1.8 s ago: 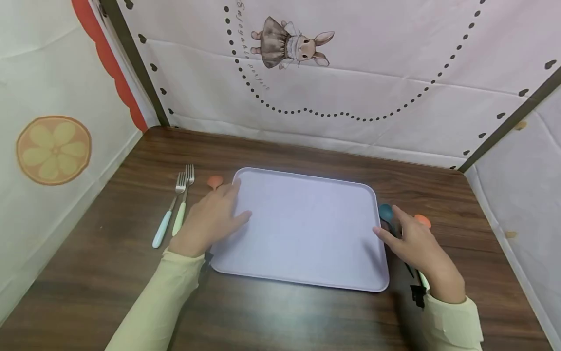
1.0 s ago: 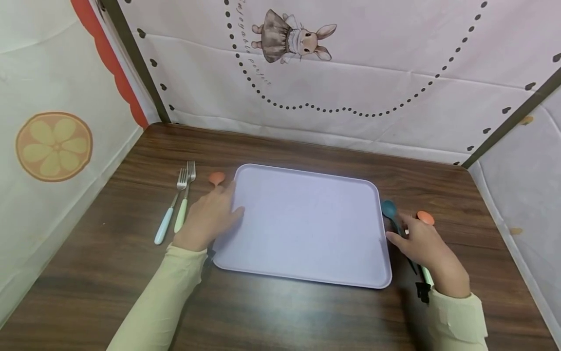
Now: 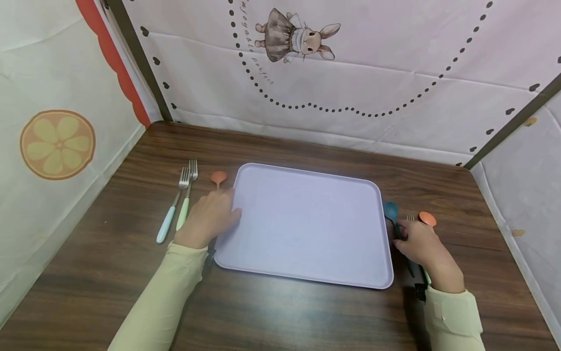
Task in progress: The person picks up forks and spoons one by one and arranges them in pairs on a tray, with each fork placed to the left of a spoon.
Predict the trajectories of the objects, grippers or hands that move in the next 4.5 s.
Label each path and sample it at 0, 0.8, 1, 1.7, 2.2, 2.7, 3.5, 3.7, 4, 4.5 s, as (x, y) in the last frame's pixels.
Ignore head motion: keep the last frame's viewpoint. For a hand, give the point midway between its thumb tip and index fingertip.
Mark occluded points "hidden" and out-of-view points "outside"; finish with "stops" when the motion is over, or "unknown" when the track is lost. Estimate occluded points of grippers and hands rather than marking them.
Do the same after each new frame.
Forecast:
dark teal spoon: (397, 229) (397, 229) (397, 228) (390, 226) (384, 226) (379, 226) (373, 226) (372, 226) stops
right hand: (383, 229) (384, 227) (383, 226) (377, 223) (371, 223) (367, 225) (361, 223) (359, 224) (355, 224) (353, 223)

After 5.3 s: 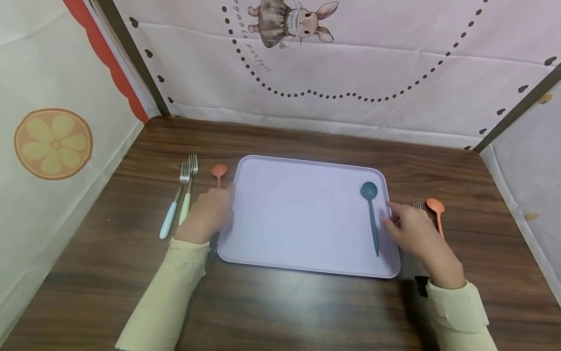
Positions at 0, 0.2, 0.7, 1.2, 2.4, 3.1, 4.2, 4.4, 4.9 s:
fork with pale green handle: (418, 207) (418, 207) (418, 207) (418, 207) (418, 207) (418, 207) (427, 244) (426, 243) (421, 241)
right hand: (371, 211) (373, 212) (379, 220) (384, 223) (402, 236) (415, 246) (418, 255) (417, 253) (411, 250)

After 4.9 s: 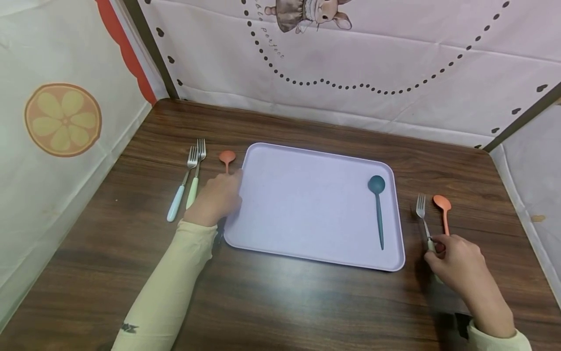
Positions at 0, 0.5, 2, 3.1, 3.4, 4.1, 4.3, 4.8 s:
fork with pale green handle: (429, 237) (421, 235) (390, 227) (373, 223) (367, 223) (361, 222) (360, 219) (357, 218)
right hand: (417, 245) (408, 242) (382, 234) (365, 231) (360, 230) (348, 231) (351, 240) (347, 246)

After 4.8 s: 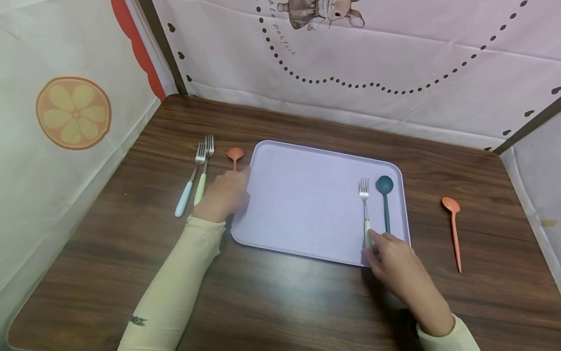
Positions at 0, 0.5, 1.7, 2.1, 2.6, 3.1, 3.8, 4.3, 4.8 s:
right hand: (354, 246) (351, 242) (366, 233) (375, 233) (387, 234) (399, 234) (412, 235) (419, 236) (423, 237)

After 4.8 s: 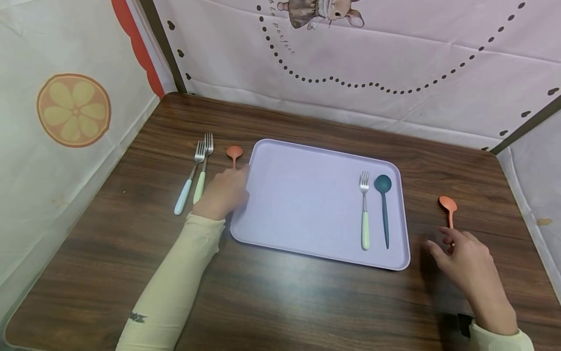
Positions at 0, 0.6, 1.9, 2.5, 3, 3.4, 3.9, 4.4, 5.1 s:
orange spoon: (451, 224) (451, 224) (446, 230) (451, 231) (447, 229) (440, 226) (426, 222) (415, 218) (399, 216)
right hand: (420, 236) (427, 234) (435, 238) (435, 242) (430, 240) (425, 236) (413, 229) (404, 226) (387, 225)

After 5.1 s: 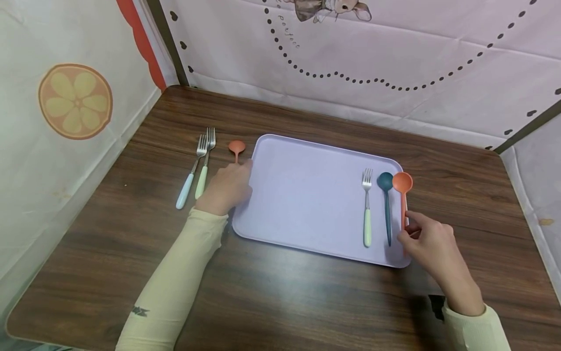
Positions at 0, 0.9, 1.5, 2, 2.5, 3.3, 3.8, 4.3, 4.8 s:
orange spoon: (404, 214) (390, 212) (376, 211) (367, 210) (354, 206) (340, 200) (338, 198) stops
right hand: (390, 223) (378, 219) (367, 215) (356, 213) (342, 213) (326, 214) (322, 222) (320, 217) (340, 200)

